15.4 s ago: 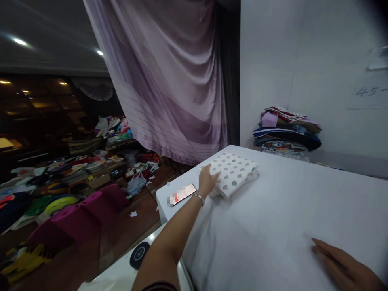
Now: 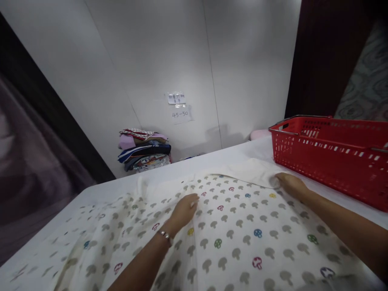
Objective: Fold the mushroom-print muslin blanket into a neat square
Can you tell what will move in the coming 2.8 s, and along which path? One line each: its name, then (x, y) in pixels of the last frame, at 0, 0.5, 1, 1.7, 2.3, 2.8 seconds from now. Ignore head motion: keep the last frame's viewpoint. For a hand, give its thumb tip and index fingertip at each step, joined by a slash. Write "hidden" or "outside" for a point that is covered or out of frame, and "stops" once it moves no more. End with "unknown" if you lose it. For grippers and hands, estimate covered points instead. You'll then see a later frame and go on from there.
mushroom-print muslin blanket: (215, 230) (212, 216) (210, 214) (207, 219) (194, 248) (192, 258)
left hand: (197, 204)/(200, 198) (242, 191)/(245, 181) (248, 194)/(251, 190) (246, 203)/(253, 200) (241, 259)/(249, 255) (237, 231)/(241, 231)
right hand: (278, 177)/(273, 176) (278, 173)/(272, 174) (270, 167)/(270, 169) (272, 175)/(263, 171) (233, 224)/(231, 219) (243, 210)/(243, 213)

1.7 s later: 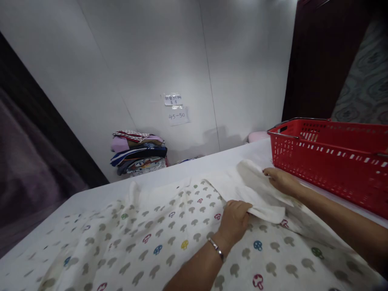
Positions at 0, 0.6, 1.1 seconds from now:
mushroom-print muslin blanket: (203, 229) (188, 264) (184, 279)
left hand: (244, 212)/(252, 209) (239, 277)/(248, 272) (235, 246)/(239, 246)
right hand: (271, 180)/(262, 175) (231, 236)/(229, 229) (242, 223)/(242, 225)

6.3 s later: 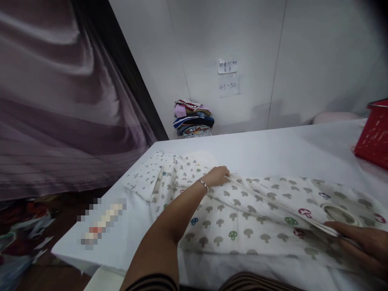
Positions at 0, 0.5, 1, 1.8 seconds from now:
mushroom-print muslin blanket: (249, 212) (248, 211) (258, 215) (258, 218)
left hand: (227, 179)/(229, 178) (225, 180)/(223, 179) (215, 192)/(220, 187) (218, 203)/(224, 204)

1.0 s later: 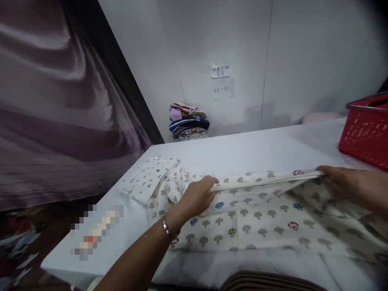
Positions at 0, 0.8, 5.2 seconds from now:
left hand: (213, 191)/(218, 186) (216, 202)/(222, 202) (204, 149)/(206, 149)
right hand: (326, 177)/(320, 168) (321, 182)/(309, 171) (303, 163)/(301, 162)

